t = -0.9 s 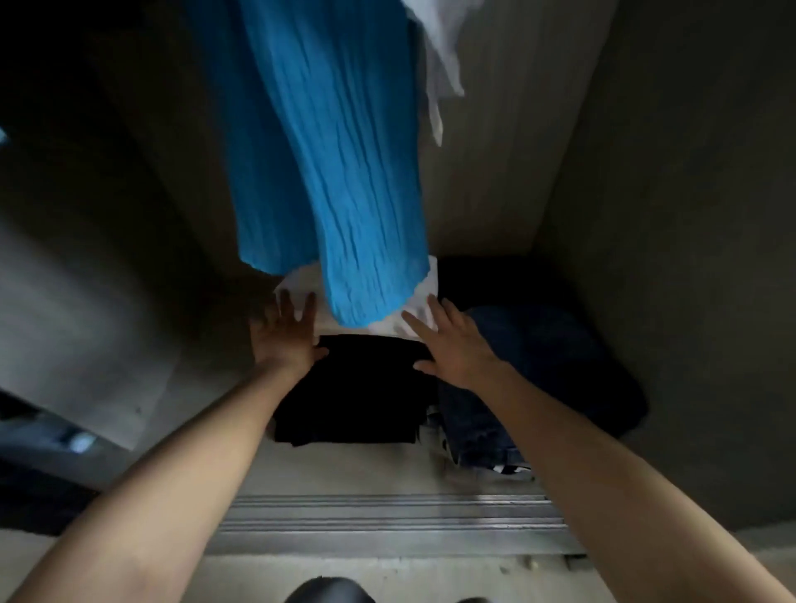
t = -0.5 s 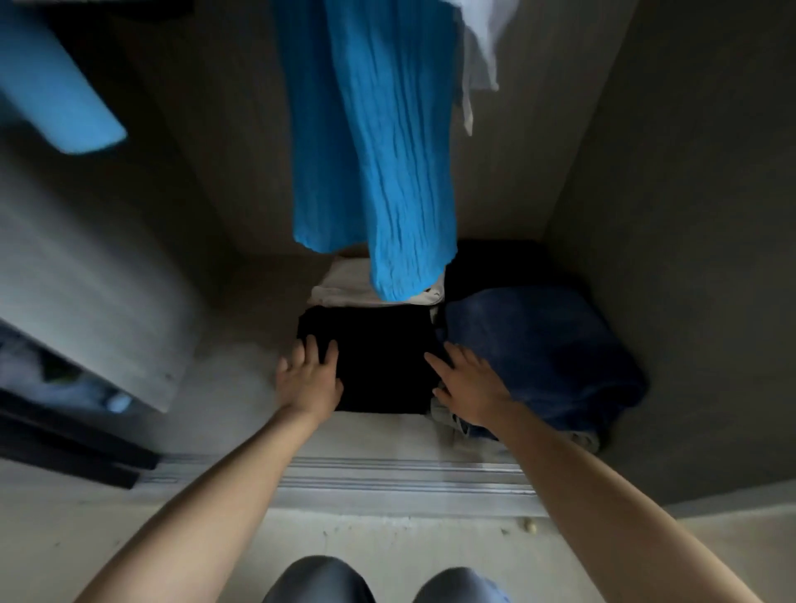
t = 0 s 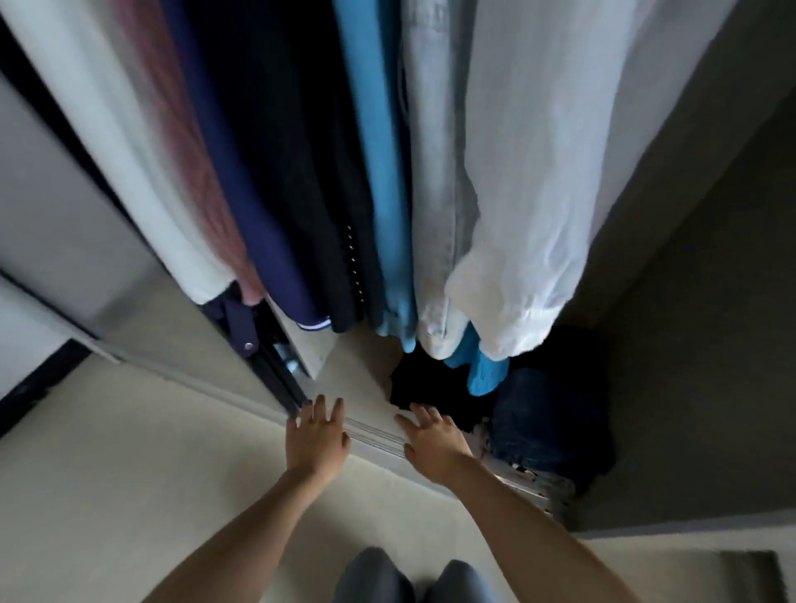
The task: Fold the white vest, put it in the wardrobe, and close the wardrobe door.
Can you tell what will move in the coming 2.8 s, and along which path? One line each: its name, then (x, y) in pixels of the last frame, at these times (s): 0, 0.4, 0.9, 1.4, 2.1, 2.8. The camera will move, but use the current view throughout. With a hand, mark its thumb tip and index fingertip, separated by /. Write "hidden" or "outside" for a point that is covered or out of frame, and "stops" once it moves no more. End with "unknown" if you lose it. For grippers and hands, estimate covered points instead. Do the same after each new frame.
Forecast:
grey sliding wardrobe door with white stripe: (106, 267) (106, 267) (106, 267) outside outside outside
left hand: (340, 437)/(332, 401) (143, 332)/(118, 282) outside outside outside outside
right hand: (404, 437)/(394, 403) (242, 354)/(208, 311) outside outside outside outside

